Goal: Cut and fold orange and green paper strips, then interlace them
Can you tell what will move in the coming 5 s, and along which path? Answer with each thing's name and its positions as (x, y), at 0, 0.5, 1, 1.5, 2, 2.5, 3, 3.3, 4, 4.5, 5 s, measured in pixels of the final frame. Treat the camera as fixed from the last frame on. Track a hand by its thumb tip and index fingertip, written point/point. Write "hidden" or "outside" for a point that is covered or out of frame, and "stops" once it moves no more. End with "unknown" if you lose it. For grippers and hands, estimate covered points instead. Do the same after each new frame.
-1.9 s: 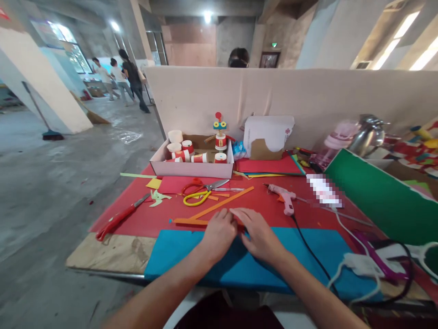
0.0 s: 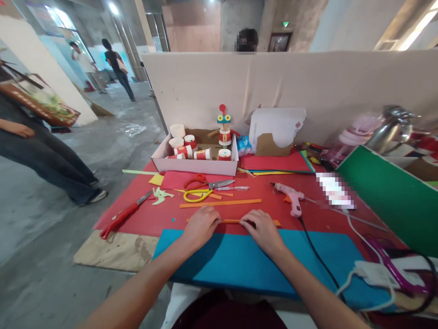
wide orange paper strip: (232, 221) (232, 222) (231, 221) (231, 221) (231, 221) (241, 222) stops
left hand: (219, 218)/(218, 224) (218, 218)/(218, 223) (219, 217)/(218, 219) (218, 216)/(218, 219) (220, 215)/(221, 215) (237, 232)/(243, 228) (242, 235)/(246, 228) (240, 234)/(245, 227) (238, 234)/(247, 224) (241, 234)/(249, 224) (242, 234)/(249, 225)
right hand: (240, 219)/(239, 223) (240, 218)/(241, 223) (238, 219)/(243, 221) (237, 219)/(242, 223) (237, 220)/(242, 222) (250, 219)/(250, 221) (253, 218)/(257, 225) (253, 218)/(256, 223) (264, 218)/(267, 224) (268, 220)/(269, 224) (279, 221)/(272, 213)

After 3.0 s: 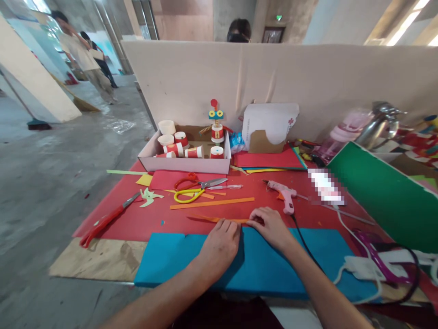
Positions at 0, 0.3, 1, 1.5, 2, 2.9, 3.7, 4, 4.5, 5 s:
wide orange paper strip: (235, 221) (234, 221) (232, 221) (233, 221) (234, 221) (228, 221) (222, 219) stops
left hand: (236, 234)/(239, 227) (233, 234)/(238, 226) (231, 235)/(240, 223) (234, 234)/(242, 223) (235, 234)/(242, 224) (222, 237)/(227, 228) (193, 225)/(197, 223) (188, 230)/(192, 229) (185, 220)/(187, 226) (186, 221)/(183, 228)
right hand: (246, 217)/(251, 223) (247, 217)/(249, 222) (258, 216)/(260, 223) (261, 218)/(263, 222) (272, 219)/(265, 211) (232, 237)/(231, 214) (209, 228)/(207, 229) (208, 224)/(208, 226) (211, 219)/(212, 224) (212, 220)/(214, 222)

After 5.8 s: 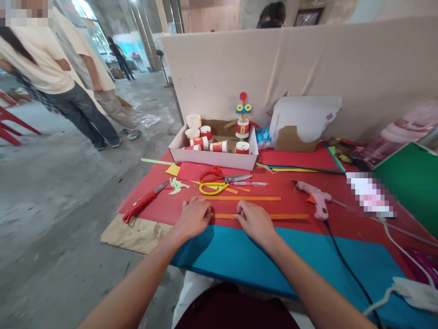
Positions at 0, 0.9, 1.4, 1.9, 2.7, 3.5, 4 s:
wide orange paper strip: (246, 217) (257, 217) (250, 217) (254, 217) (251, 216) (249, 217) (247, 206)
left hand: (210, 212)/(208, 216) (250, 245)/(244, 216) (232, 249)/(221, 216) (238, 245)/(231, 215) (216, 238)/(211, 212) (215, 235)/(211, 212) (219, 213)/(220, 216)
right hand: (236, 214)/(237, 214) (233, 244)/(230, 217) (232, 238)/(230, 217) (240, 239)/(240, 216) (284, 235)/(289, 214) (285, 237)/(288, 217) (281, 228)/(275, 209)

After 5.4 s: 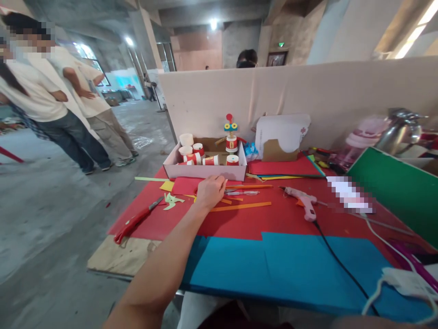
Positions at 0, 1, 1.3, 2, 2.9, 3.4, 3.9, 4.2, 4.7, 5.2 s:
narrow orange paper strip: (236, 207) (236, 207) (241, 205) (237, 179) (224, 180) stops
left hand: (225, 180)/(222, 185) (227, 181)/(224, 185) (237, 195)/(234, 200) (222, 186)/(228, 187) (198, 172)/(202, 175) (180, 169)/(183, 169) unknown

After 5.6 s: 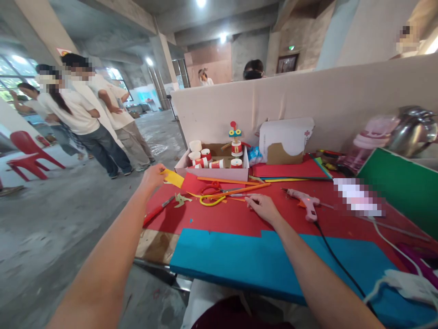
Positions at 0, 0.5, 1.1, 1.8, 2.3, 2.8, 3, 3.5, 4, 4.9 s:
yellow paper piece: (173, 178) (148, 165) (194, 200) stops
left hand: (166, 175)/(168, 173) (129, 159)/(129, 152) (174, 188)/(175, 185) (250, 197)/(255, 196) (252, 197)/(258, 197) (252, 199)/(257, 201) stops
right hand: (245, 198)/(250, 209) (246, 198)/(249, 209) (244, 200)/(248, 211) (262, 182)/(262, 189) (283, 178)/(283, 169) (285, 177)/(284, 171) (281, 178)/(280, 172) (284, 176)/(281, 177) (286, 163)/(285, 167) (284, 172)/(281, 172)

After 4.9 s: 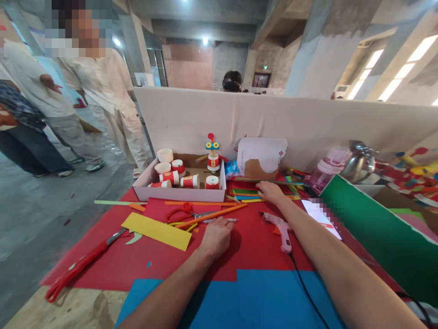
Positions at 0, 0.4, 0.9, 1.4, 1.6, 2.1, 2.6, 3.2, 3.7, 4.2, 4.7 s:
stack of colored paper sheets: (264, 184) (266, 180) (266, 182) (267, 181) (266, 180) (266, 172) (262, 182) stops
right hand: (259, 191)/(256, 190) (261, 183)/(259, 186) (260, 184)/(258, 186) (263, 186)/(261, 190) (262, 183)/(260, 187) (256, 182)/(252, 178) (256, 193)/(252, 191) (257, 193)/(254, 193) (259, 193)/(254, 192) (259, 193)/(256, 194) (253, 190)/(254, 192)

